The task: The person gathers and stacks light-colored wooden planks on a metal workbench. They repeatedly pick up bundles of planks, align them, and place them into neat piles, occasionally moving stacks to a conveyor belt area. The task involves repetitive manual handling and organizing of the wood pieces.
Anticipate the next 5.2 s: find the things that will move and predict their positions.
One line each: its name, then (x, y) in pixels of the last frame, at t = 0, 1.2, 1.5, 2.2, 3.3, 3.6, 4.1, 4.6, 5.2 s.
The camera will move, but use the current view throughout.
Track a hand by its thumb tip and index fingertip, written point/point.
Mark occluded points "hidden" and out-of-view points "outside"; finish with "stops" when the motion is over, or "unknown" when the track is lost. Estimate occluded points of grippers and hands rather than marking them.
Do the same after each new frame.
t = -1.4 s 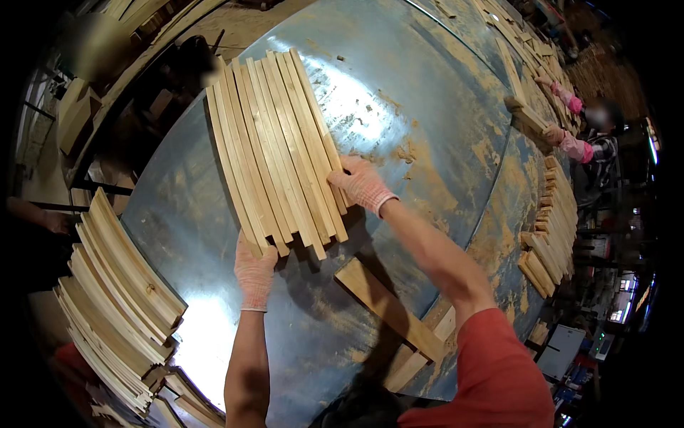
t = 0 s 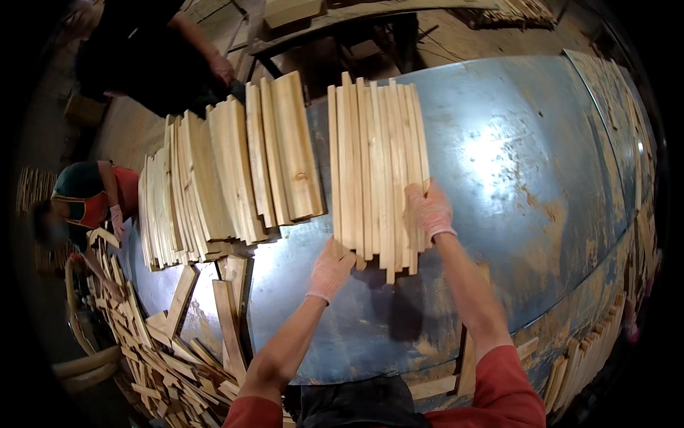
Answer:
bundle of pale curved wooden slats: (378, 177) (369, 156) (365, 158) (362, 155) (316, 148) (312, 148) (319, 150) (352, 262) (354, 302)
small batch of pale wooden slats: (285, 150) (267, 142) (265, 150) (267, 144) (254, 160) (248, 165) (269, 179) (291, 270) (298, 298)
left hand: (352, 255)/(337, 237) (283, 175)/(250, 158) (280, 187)/(249, 178) (285, 191)/(247, 171) (259, 210)/(232, 207) (263, 207)/(240, 208) (280, 181)/(260, 196) (309, 297)/(287, 293) (293, 307)/(277, 291)
right hand: (411, 188)/(423, 187) (400, 165)/(422, 158) (399, 168)/(417, 162) (392, 163)/(411, 159) (337, 148)/(359, 138) (347, 141)/(368, 136) (358, 131)/(380, 138) (404, 270)/(419, 264) (415, 295)/(422, 280)

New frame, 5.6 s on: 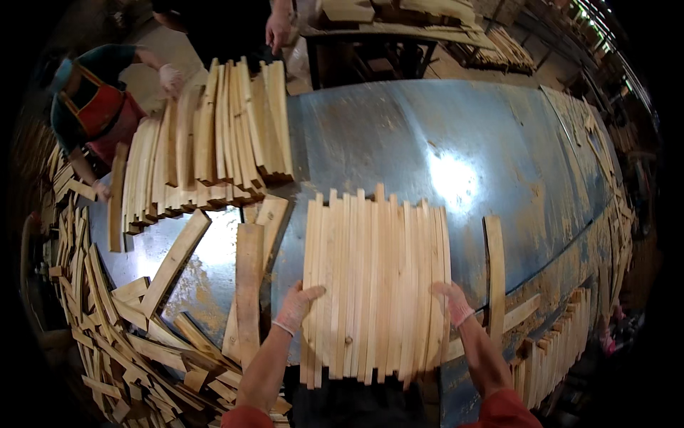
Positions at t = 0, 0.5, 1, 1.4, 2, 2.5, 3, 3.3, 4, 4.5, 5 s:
bundle of pale curved wooden slats: (384, 287) (365, 302) (292, 393) outside outside outside hidden hidden outside outside hidden
small batch of pale wooden slats: (323, 289) (285, 338) outside outside hidden hidden hidden hidden hidden hidden hidden
left hand: (323, 290)/(318, 281) (286, 358)/(277, 335) outside outside unknown
right hand: (434, 284)/(429, 278) (434, 307)/(424, 290) (373, 395)/(358, 381) outside outside outside unknown

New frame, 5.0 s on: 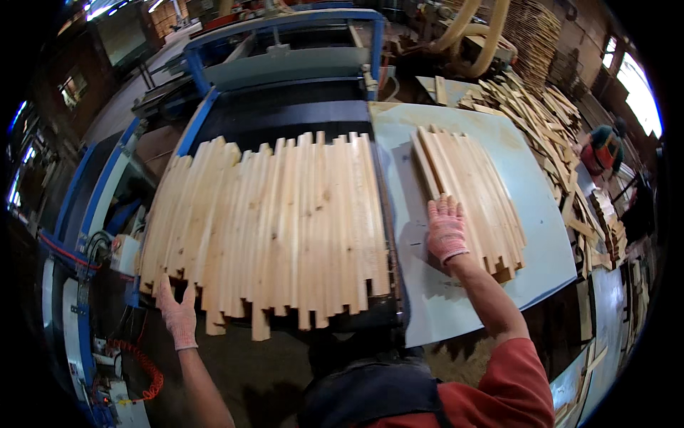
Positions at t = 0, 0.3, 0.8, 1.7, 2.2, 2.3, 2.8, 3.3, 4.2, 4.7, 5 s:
left hand: (189, 291)/(164, 276) (148, 279)/(120, 269) (136, 257)/(114, 251) (350, 381)/(363, 377) (402, 378)/(407, 377) (435, 380)/(430, 377) (474, 350)/(471, 352) (458, 357)/(452, 357) outside outside outside
right hand: (435, 224)/(435, 200) (427, 216)/(425, 188) (397, 217)/(401, 211) (385, 299)/(393, 277) (423, 349)/(421, 331) (443, 358)/(439, 349) (457, 410)/(457, 409) outside outside unknown

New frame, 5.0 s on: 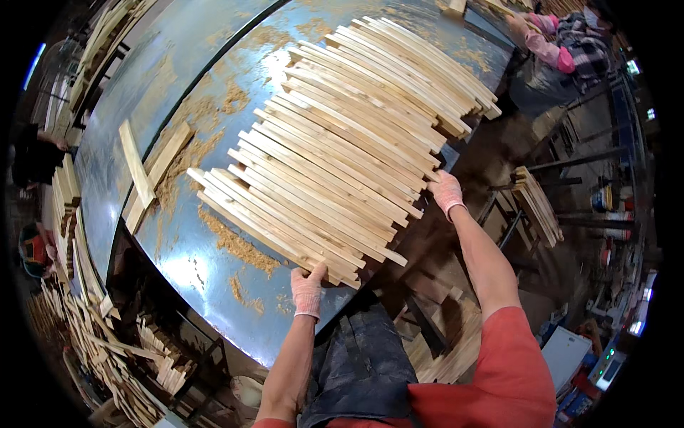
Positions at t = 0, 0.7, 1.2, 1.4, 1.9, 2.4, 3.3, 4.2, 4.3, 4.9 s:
wide bundle of uneven pale wooden slats: (315, 193) (276, 219) (276, 218) (278, 217) (290, 254) (195, 361) outside outside outside outside
left hand: (318, 265)/(310, 269) (244, 281)/(229, 277) (225, 259)/(223, 253) (235, 260)/(234, 251) (258, 296)/(259, 278) (223, 406)/(206, 390) outside outside outside outside
right hand: (428, 184)/(432, 176) (382, 257)/(373, 240) (331, 178)/(343, 160) (332, 179)/(338, 167) (355, 215)/(352, 206) (214, 307)/(211, 299) outside outside outside outside

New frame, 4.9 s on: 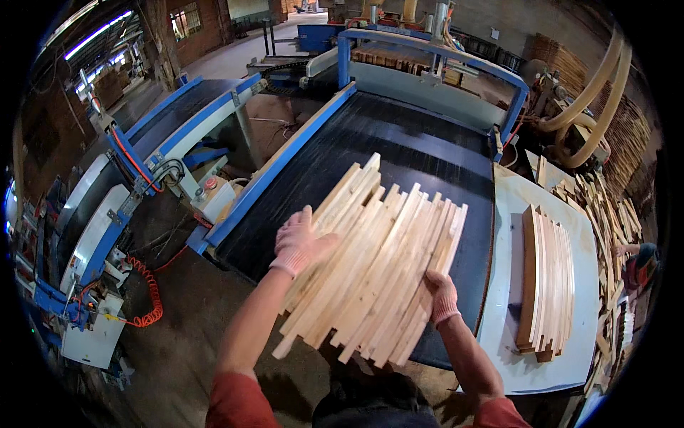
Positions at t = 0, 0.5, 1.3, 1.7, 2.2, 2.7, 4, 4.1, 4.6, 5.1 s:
bundle of pale curved wooden slats: (547, 281) (547, 281) (547, 281) (535, 290) (511, 275) (421, 257) (564, 357) (564, 357) hidden hidden
wide bundle of uneven pale wooden slats: (372, 262) (307, 218) (339, 216) (339, 216) (339, 216) (339, 216) (339, 216) hidden hidden hidden
left hand: (335, 239)/(307, 210) (247, 374)/(253, 371) (416, 389)/(421, 382) (482, 374)/(479, 359) (467, 331)/(451, 304) (308, 357)/(305, 348) (457, 402)/(448, 394) (458, 392)/(450, 388) (489, 393)/(483, 388) (525, 401)/(524, 399)
right hand: (433, 273)/(430, 269) (361, 208)/(360, 217) (521, 262)/(530, 243) (567, 284)/(560, 297) (520, 289)/(523, 292) (439, 274)/(451, 269) outside outside outside outside

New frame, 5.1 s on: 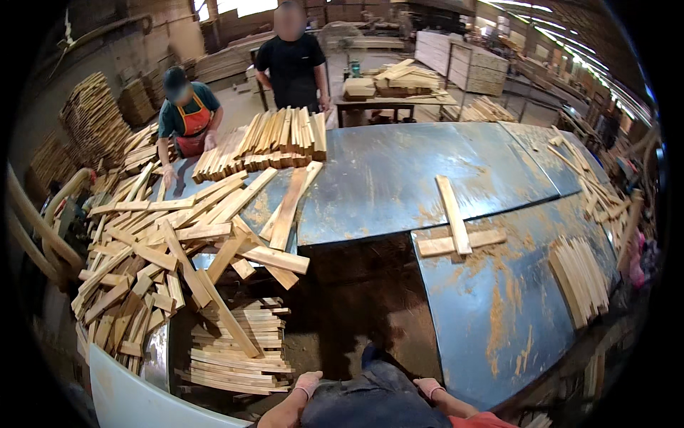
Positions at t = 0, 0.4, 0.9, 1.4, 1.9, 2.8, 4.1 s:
single flat wooden plank: (276, 259) (276, 259) (274, 261) (257, 258) (218, 193) hidden hidden
narrow bundle of pale wooden slats: (296, 128) (296, 128) (296, 128) (296, 128) (296, 128) (297, 130) (322, 160)
left hand: (321, 378)/(318, 379) (320, 327)/(318, 328) (292, 280)/(304, 283) (276, 283)/(288, 284) (282, 175)/(272, 179) (293, 147)/(284, 154) (321, 186)/(312, 182)
right hand: (413, 382)/(416, 386) (416, 319)/(415, 321) (386, 276)/(388, 275) (349, 230)/(349, 230) (319, 167)/(325, 169) (303, 144)/(313, 146) (329, 180)/(335, 179)

